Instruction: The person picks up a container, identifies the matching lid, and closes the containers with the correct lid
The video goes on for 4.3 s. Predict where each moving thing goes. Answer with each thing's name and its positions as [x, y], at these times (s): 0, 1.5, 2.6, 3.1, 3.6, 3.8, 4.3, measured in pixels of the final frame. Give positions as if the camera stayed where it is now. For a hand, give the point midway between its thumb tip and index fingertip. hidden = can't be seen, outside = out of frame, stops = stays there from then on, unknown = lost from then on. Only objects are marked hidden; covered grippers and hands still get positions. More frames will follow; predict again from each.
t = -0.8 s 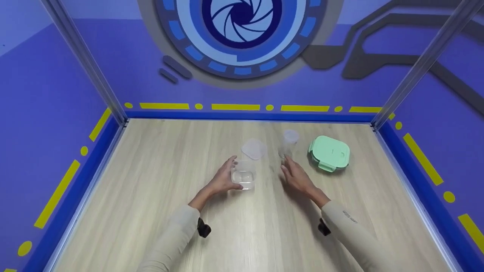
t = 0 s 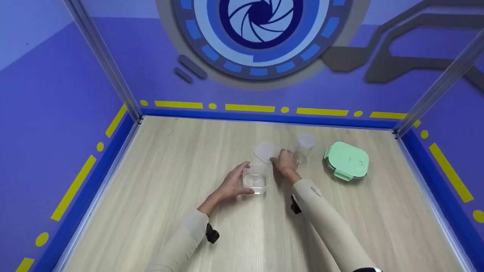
clear square plastic container: [255, 180] [264, 177] stops
translucent square lid: [266, 152] [275, 161] [268, 169] [269, 170] stops
left hand: [255, 179] [263, 179] stops
right hand: [278, 161] [286, 165] [275, 182] stops

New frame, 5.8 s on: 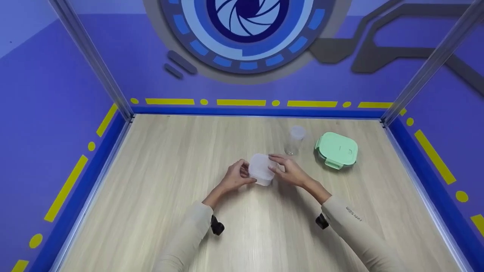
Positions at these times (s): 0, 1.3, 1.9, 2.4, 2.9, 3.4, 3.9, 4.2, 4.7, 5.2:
clear square plastic container: [261, 172] [261, 176] [259, 175] [258, 175] [258, 176] [258, 175] [259, 176] [258, 175] [237, 159] [233, 147]
translucent square lid: [262, 167] [262, 170] [260, 171] [259, 171] [259, 171] [259, 170] [260, 171] [259, 169] [236, 154] [232, 142]
left hand: [256, 176] [258, 179] [262, 175] [261, 176] [260, 176] [260, 175] [260, 177] [258, 176] [236, 163] [232, 151]
right hand: [271, 165] [273, 169] [265, 167] [262, 167] [258, 174] [258, 174] [265, 183] [274, 185] [282, 186] [286, 185]

